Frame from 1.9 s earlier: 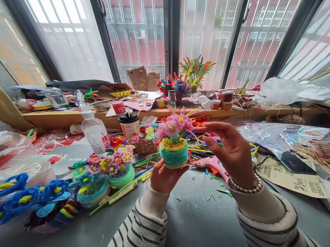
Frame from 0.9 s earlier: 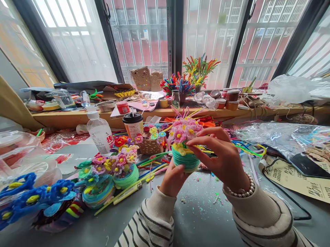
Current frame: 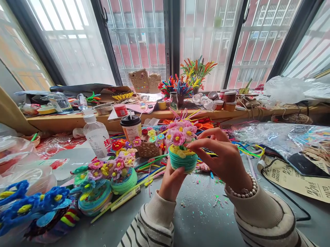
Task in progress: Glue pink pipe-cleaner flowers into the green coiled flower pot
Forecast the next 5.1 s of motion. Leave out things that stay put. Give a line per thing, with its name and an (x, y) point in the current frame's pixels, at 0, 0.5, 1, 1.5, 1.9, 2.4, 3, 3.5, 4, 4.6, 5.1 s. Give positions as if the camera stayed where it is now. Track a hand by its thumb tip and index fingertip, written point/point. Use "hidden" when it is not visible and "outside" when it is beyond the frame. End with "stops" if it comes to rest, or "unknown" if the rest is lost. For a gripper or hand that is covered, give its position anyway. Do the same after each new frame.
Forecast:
green coiled pot with pink pipe-cleaner flowers: (183, 148) (182, 148) (182, 147) (176, 145) (177, 146) (178, 146) (182, 149) (183, 149) (175, 145) stops
left hand: (183, 167)/(179, 148) (183, 167)/(177, 148) (183, 166)/(179, 149) (176, 162)/(174, 148) (177, 162)/(174, 148) (179, 163)/(176, 149) (180, 166)/(181, 150) (183, 167)/(181, 150) (180, 161)/(173, 152) stops
right hand: (194, 148)/(190, 147) (192, 149)/(191, 146) (196, 151)/(196, 150) (213, 225)/(201, 204) (210, 234)/(196, 198) (231, 187)/(208, 184) (198, 150)/(194, 146) (199, 149)/(198, 146) (215, 206)/(206, 196) (213, 212)/(201, 199) (209, 216)/(197, 209)

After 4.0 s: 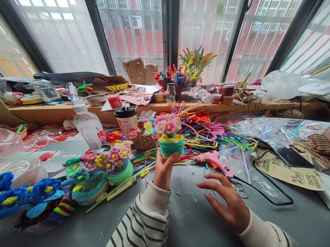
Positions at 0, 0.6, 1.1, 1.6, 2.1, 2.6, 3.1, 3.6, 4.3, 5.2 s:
green coiled pot with pink pipe-cleaner flowers: (171, 138) (171, 138) (172, 139) (175, 141) (173, 141) (175, 142) (175, 144) (173, 144) (170, 141) (171, 142)
left hand: (175, 153)/(169, 145) (175, 153)/(168, 146) (175, 153)/(169, 144) (180, 155)/(171, 146) (179, 155)/(168, 147) (181, 156)/(169, 147) (183, 158)/(166, 151) (182, 159)/(165, 151) (179, 154)/(160, 150) (180, 156)/(162, 152)
right hand: (208, 195)/(200, 186) (205, 201)/(195, 188) (202, 204)/(191, 198) (210, 162)/(202, 155) (188, 143)/(184, 138) (187, 142)/(187, 139) (181, 152)/(176, 147) (174, 150)/(171, 146) (200, 222)/(188, 200) (210, 171)/(192, 171)

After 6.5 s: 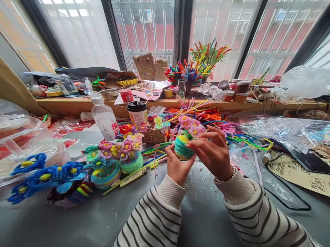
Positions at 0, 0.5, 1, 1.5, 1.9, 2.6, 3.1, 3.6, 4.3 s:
green coiled pot with pink pipe-cleaner flowers: (186, 139) (177, 135) (179, 135) (178, 136) (179, 135) (182, 138) stops
left hand: (194, 155)/(176, 146) (186, 147)/(168, 144) (188, 148)/(169, 144) (187, 148)/(169, 144) (188, 148)/(170, 144) (192, 152)/(174, 145) stops
right hand: (192, 144)/(190, 144) (219, 176)/(212, 166) (212, 176)/(206, 167) (216, 185)/(207, 176) (228, 173)/(214, 166) (189, 139)/(182, 136) (189, 139)/(184, 137) (239, 191)/(229, 183) (233, 201)/(223, 188)

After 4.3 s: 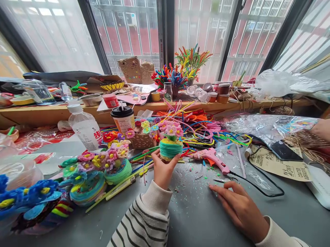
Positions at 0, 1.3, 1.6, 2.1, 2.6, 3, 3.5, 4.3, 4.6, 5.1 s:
right hand: (221, 199)/(211, 187) (210, 209)/(200, 190) (209, 208)/(199, 193) (208, 178)/(195, 179) (177, 144)/(174, 137) (173, 143)/(168, 141) (184, 150)/(182, 145) (202, 202)/(193, 192) (193, 158)/(188, 151) (173, 143)/(171, 142)

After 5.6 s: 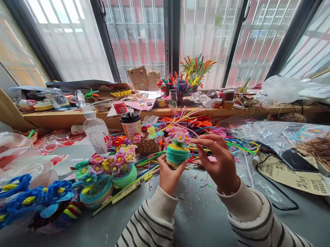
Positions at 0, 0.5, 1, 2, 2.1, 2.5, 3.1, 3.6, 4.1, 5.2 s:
right hand: (200, 150)/(193, 145) (230, 219)/(219, 201) (212, 208)/(203, 192) (205, 212)/(196, 193) (205, 207)/(197, 193) (188, 148)/(183, 144) (183, 149)/(177, 146) (210, 182)/(203, 174) (206, 190)/(200, 180) (208, 176)/(201, 171)

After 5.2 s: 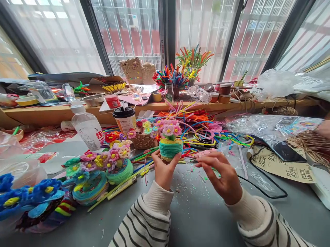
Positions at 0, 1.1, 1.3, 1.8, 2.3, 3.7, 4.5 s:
green coiled pot with pink pipe-cleaner flowers: (170, 140) (176, 141) (175, 140) (177, 141) (179, 141) (234, 162) (231, 162)
left hand: (180, 153)/(163, 150) (181, 159)/(170, 145) (181, 159)/(171, 146) (182, 160)/(171, 144) (185, 161)/(173, 147) (180, 191)/(182, 177) (186, 197)/(188, 180)
right hand: (204, 170)/(197, 165) (202, 138)/(204, 128) (191, 138)/(192, 131) (197, 139)/(193, 132) (200, 149)/(198, 136) (229, 186)/(226, 167) (225, 185)/(225, 166)

